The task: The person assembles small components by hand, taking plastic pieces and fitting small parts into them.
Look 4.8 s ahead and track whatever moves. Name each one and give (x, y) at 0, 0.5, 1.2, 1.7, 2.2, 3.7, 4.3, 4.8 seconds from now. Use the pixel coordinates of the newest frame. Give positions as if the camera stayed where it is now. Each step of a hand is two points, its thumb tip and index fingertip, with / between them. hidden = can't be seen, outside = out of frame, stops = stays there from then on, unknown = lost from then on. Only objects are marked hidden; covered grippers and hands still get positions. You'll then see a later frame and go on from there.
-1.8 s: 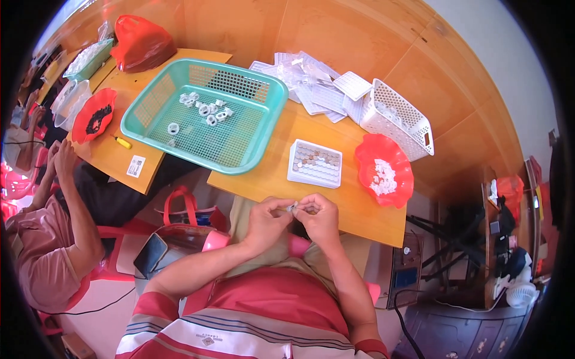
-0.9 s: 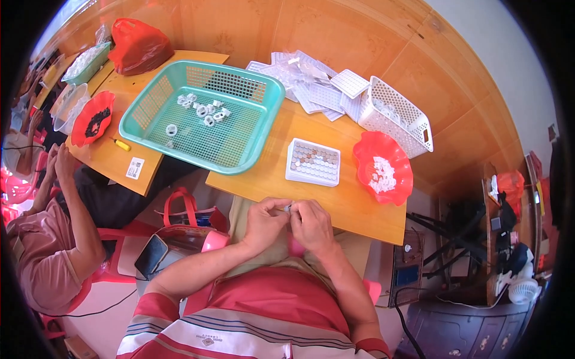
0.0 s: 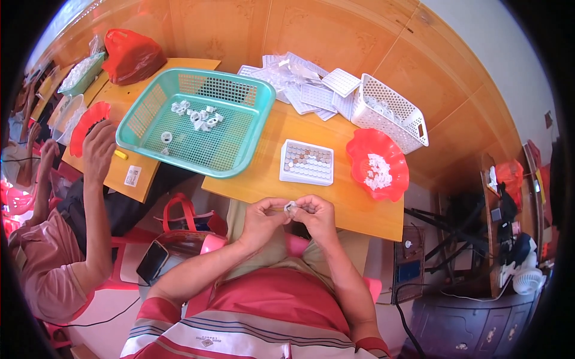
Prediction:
round white plastic housing: (290, 207) (292, 207) (293, 210) (297, 211) (296, 212) (297, 218) (297, 219) (303, 220)
left hand: (289, 213)/(290, 203) (290, 213)/(290, 203) (290, 212)/(290, 207) (293, 216)/(295, 208) (293, 220)/(295, 215) (296, 219)/(295, 213) (297, 219)/(296, 214) (302, 221)/(303, 216)
right hand: (294, 209)/(296, 204) (293, 211)/(295, 204) (296, 212)/(297, 209) (299, 213)/(300, 210) (301, 217)/(302, 213) (378, 180)/(377, 175) (370, 179)/(371, 179) (367, 183)/(364, 181)

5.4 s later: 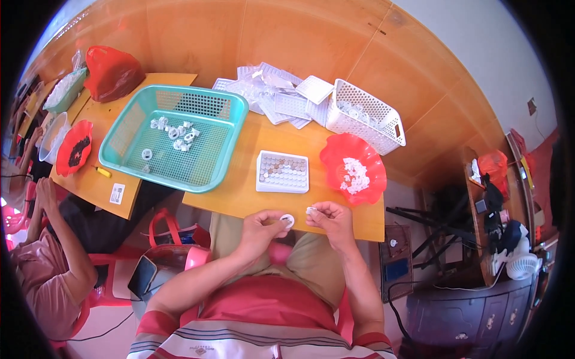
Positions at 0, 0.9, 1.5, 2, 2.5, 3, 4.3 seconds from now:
round white plastic housing: (287, 221) (287, 222) (287, 223) (286, 223) (292, 212) (341, 102) hidden
small white plastic cap: (310, 211) (290, 221) (288, 222) (287, 221) (293, 211) hidden hidden
left hand: (286, 220)/(287, 216) (284, 226)/(286, 216) (284, 227)/(285, 218) (284, 226)/(286, 219) (292, 211)/(294, 206) (345, 105)/(340, 95) (200, 139)/(200, 132)
right hand: (313, 210)/(311, 206) (293, 220)/(291, 220) (291, 223)/(291, 224) (291, 224)/(288, 224) (303, 223)/(300, 219) (297, 232)/(295, 227) (294, 235)/(291, 231)

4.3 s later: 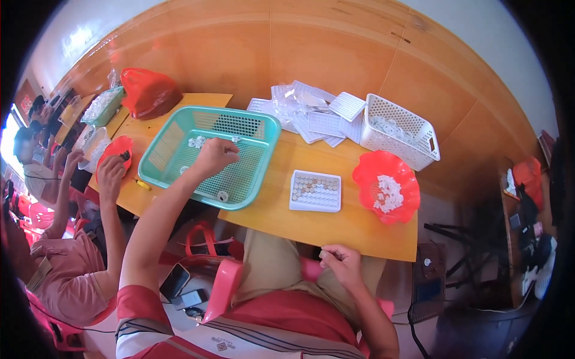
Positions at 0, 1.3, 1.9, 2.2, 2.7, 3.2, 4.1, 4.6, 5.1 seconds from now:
round white plastic housing: hidden (288, 218) (283, 214) (288, 218) (291, 224) (295, 229) (301, 227) (305, 230) (307, 231)
silver button cell battery: hidden hidden hidden (331, 209) (316, 224) (309, 227) (307, 227) hidden hidden
left hand: (237, 158)/(236, 151) (286, 224)/(288, 217) (284, 221)/(285, 213) (289, 224)/(288, 214) (292, 230)/(291, 216) (294, 231)/(296, 221) (298, 232)/(300, 221) (301, 234)/(303, 221) (303, 235)/(304, 222)
right hand: (324, 253)/(322, 250) (304, 198)/(301, 195) (308, 197)/(310, 196) (317, 204)/(315, 201) (315, 223)/(313, 219) (309, 227)/(308, 222) (309, 226)/(310, 222) (313, 228)/(313, 223) (314, 228)/(314, 224)

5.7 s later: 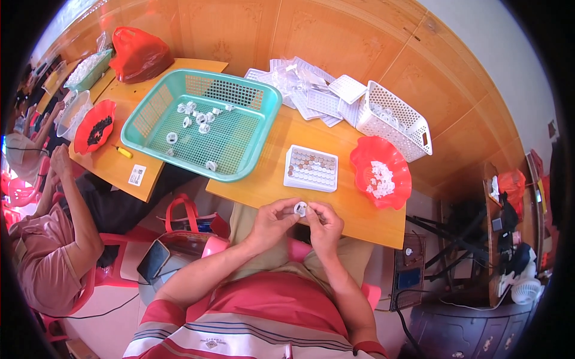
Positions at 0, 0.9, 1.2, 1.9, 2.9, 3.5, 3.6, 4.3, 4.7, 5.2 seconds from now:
round white plastic housing: (301, 209) (301, 213) (302, 214) (302, 215) (296, 215) (287, 208) stops
silver button cell battery: hidden hidden hidden hidden hidden hidden hidden (306, 201) (296, 208) (293, 213)
left hand: (297, 216)/(300, 199) (298, 219)/(302, 207) (299, 220)/(303, 210) (299, 219)/(303, 210) (295, 215)/(298, 209) (286, 209)/(288, 203) stops
right hand: (310, 209)/(310, 204) (307, 217)/(308, 212) (308, 218)/(311, 215) (306, 216)/(309, 210) (304, 214)/(301, 210) (294, 178)/(295, 175) (294, 179)/(295, 175) (307, 201)/(305, 197) (300, 211)/(298, 205) (300, 211)/(299, 206)

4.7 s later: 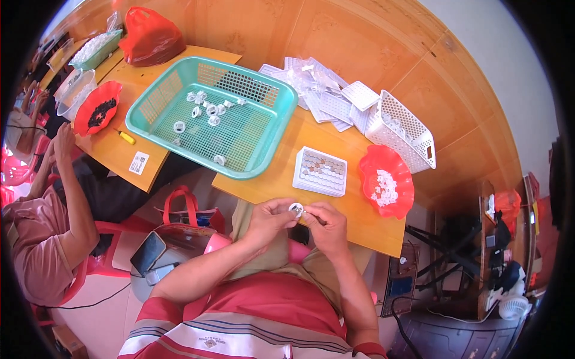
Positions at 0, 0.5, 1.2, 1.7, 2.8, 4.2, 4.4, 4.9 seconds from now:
right hand: (307, 214)/(306, 207) (307, 214)/(307, 208) (308, 215)/(307, 212) (308, 216)/(306, 213) (309, 218)/(307, 217) (312, 219)/(313, 218) (309, 220)/(309, 219) (306, 221)/(305, 219)

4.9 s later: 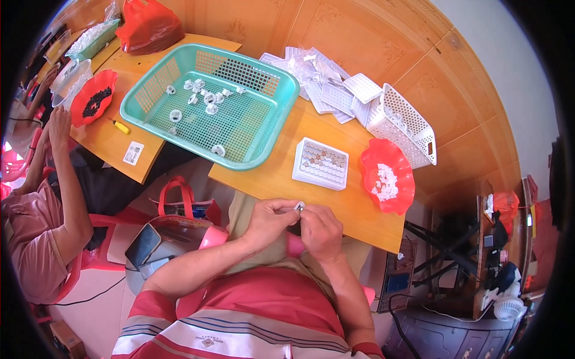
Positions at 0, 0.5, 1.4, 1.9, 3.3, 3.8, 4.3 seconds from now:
round white plastic housing: (299, 206) (299, 210) (298, 211) (300, 213) (307, 215) (308, 219) (304, 220)
left hand: (298, 213)/(302, 203) (297, 214)/(300, 207) (296, 217)/(301, 209) (296, 218)/(301, 211) (303, 220)/(307, 212) stops

